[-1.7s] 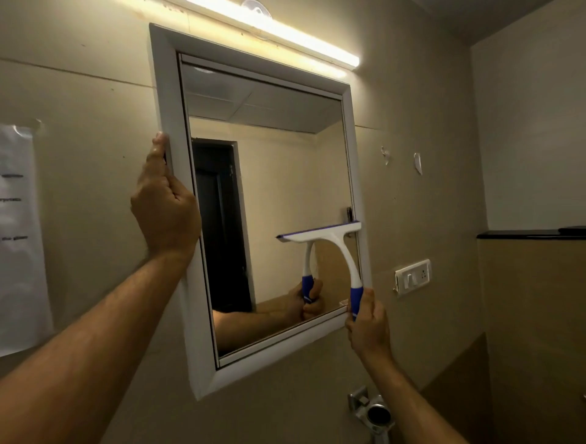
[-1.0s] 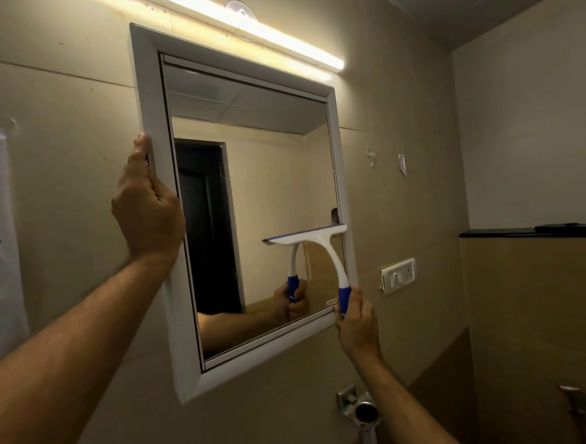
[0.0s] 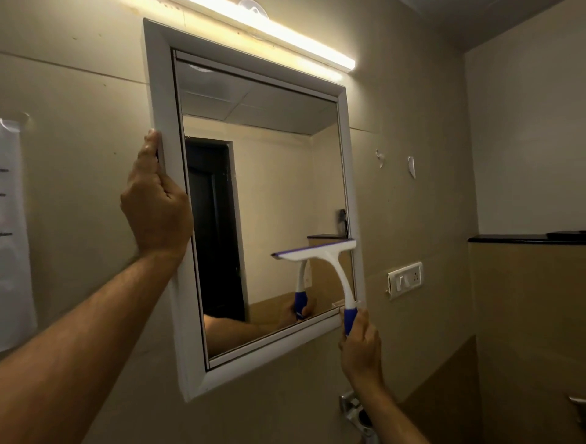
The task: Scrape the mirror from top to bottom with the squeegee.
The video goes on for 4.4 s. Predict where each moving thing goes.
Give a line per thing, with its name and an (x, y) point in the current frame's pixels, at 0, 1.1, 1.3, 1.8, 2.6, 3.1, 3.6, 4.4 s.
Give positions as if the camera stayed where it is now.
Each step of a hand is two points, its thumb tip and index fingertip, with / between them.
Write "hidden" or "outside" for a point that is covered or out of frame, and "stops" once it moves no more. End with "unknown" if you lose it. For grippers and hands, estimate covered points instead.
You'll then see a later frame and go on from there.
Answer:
white and blue squeegee: (340, 271) (337, 234) (339, 273) (337, 249) (337, 237) (329, 133) (336, 225) (342, 232)
left hand: (155, 164)/(148, 131) (152, 162)/(146, 130) (153, 162)/(147, 130) (153, 163)/(146, 130) (154, 163)/(146, 130) (289, 171)/(287, 185) (151, 161)/(143, 126) (155, 164)/(146, 131)
right hand: (361, 310)/(346, 321) (353, 265)/(338, 282) (355, 317)/(348, 318) (353, 286)/(340, 299) (358, 268)/(341, 289) (347, 153)/(328, 177) (354, 257)/(337, 278) (360, 265)/(342, 285)

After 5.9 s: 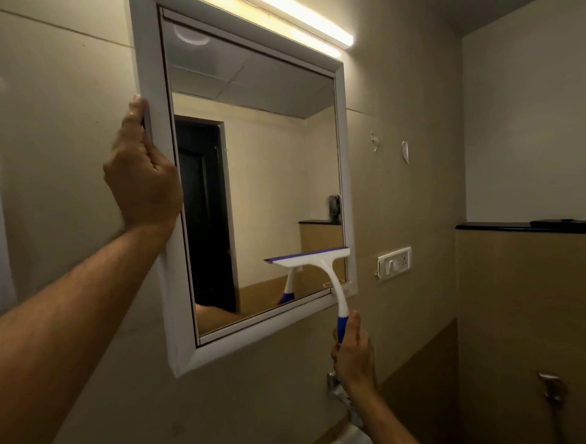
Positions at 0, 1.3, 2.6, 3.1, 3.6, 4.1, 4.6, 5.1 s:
white and blue squeegee: (334, 279) (338, 268) (329, 274) (325, 277) (312, 278) (287, 265) (285, 269) (277, 279)
left hand: (138, 131)/(131, 96) (138, 132)/(131, 97) (140, 151)/(133, 113) (143, 174)/(135, 140) (146, 182)/(137, 147) stops
right hand: (352, 314)/(335, 330) (359, 300)/(341, 321) (349, 309)/(330, 330) (344, 316)/(329, 338) (330, 320)/(315, 339) (303, 309)/(289, 328) (300, 313)/(281, 326) (296, 325)/(280, 339)

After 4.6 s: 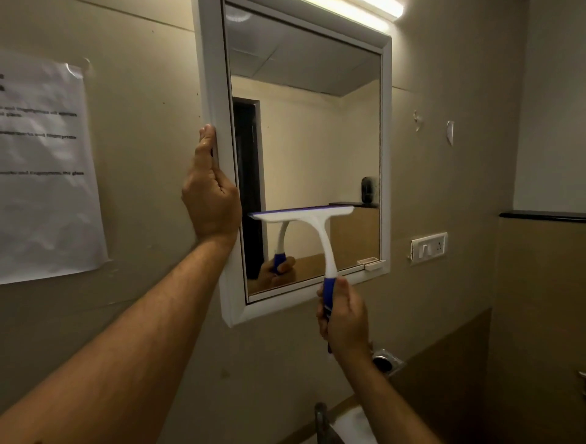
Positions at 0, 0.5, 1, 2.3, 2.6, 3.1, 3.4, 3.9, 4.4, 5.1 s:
white and blue squeegee: (325, 243) (318, 251) (322, 267) (319, 282) (328, 293) (345, 294) (357, 266) (373, 251) (375, 250) (385, 192)
right hand: (339, 282)/(319, 294) (335, 292)/(318, 305) (337, 304)/(322, 319) (335, 322)/(321, 337) (348, 330)/(332, 347) (367, 327)/(351, 343) (375, 298)/(358, 313) (391, 281)/(374, 295) (395, 278)/(380, 293) (405, 217)/(386, 235)

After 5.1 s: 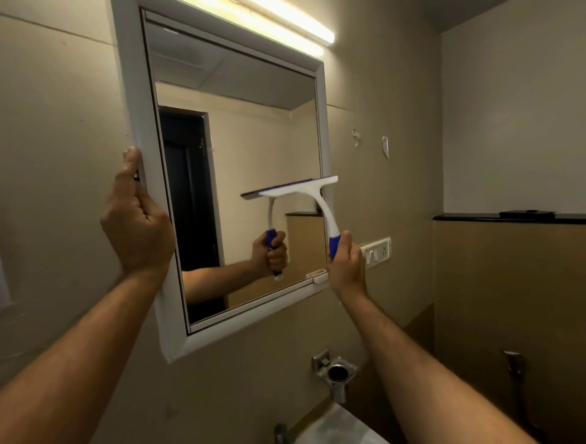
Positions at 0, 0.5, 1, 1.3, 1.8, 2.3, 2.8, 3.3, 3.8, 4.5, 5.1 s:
white and blue squeegee: (325, 208) (315, 205) (316, 184) (312, 104) (314, 103) (314, 181) (314, 207) (317, 237) (314, 233) (316, 259) (315, 262)
left hand: (130, 183)/(127, 149) (133, 182)/(127, 148) (130, 183)/(123, 150) (273, 147)/(262, 155) (284, 151)/(273, 160) (286, 204)/(271, 214) (133, 182)/(126, 148) stops
right hand: (344, 231)/(329, 249) (334, 226)/(318, 246) (333, 203)/(317, 224) (327, 117)/(306, 143) (332, 121)/(312, 147) (331, 201)/(313, 223) (332, 228)/(315, 249) (335, 260)/(323, 272) (330, 257)/(313, 273) (332, 283)/(319, 294) (329, 288)/(320, 296)

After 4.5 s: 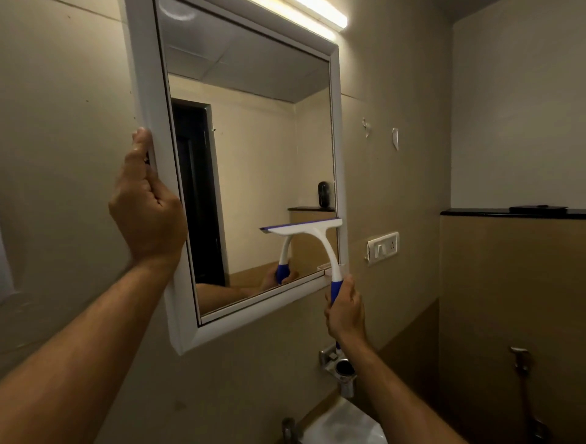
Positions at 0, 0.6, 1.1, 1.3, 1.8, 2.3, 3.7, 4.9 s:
white and blue squeegee: (329, 250) (327, 254) (323, 237) (330, 267) (329, 276) (328, 267) (328, 296) (280, 263)
right hand: (346, 275)/(331, 286) (343, 280)/(332, 289) (338, 264)/(324, 277) (346, 296)/(334, 302) (345, 304)/(332, 314) (345, 293)/(331, 303) (350, 321)/(340, 326) (299, 296)/(284, 316)

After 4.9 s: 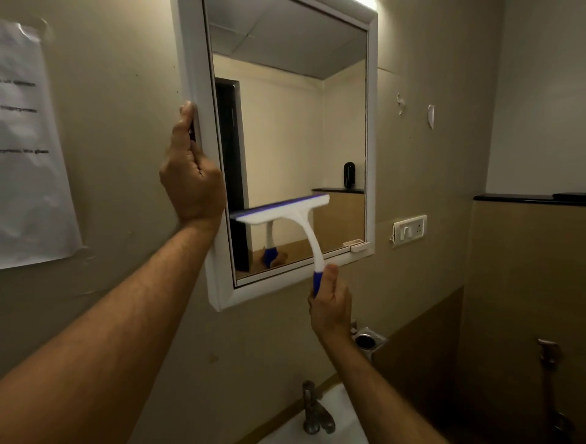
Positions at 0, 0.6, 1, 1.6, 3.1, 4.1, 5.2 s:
white and blue squeegee: (310, 235) (306, 207) (303, 236) (306, 269) (312, 258) (316, 140) (336, 212)
right hand: (328, 266)/(312, 285) (323, 239)/(306, 262) (320, 269)/(305, 286) (326, 301)/(313, 321) (332, 291)/(316, 312) (331, 165)/(310, 197) (348, 236)/(329, 260)

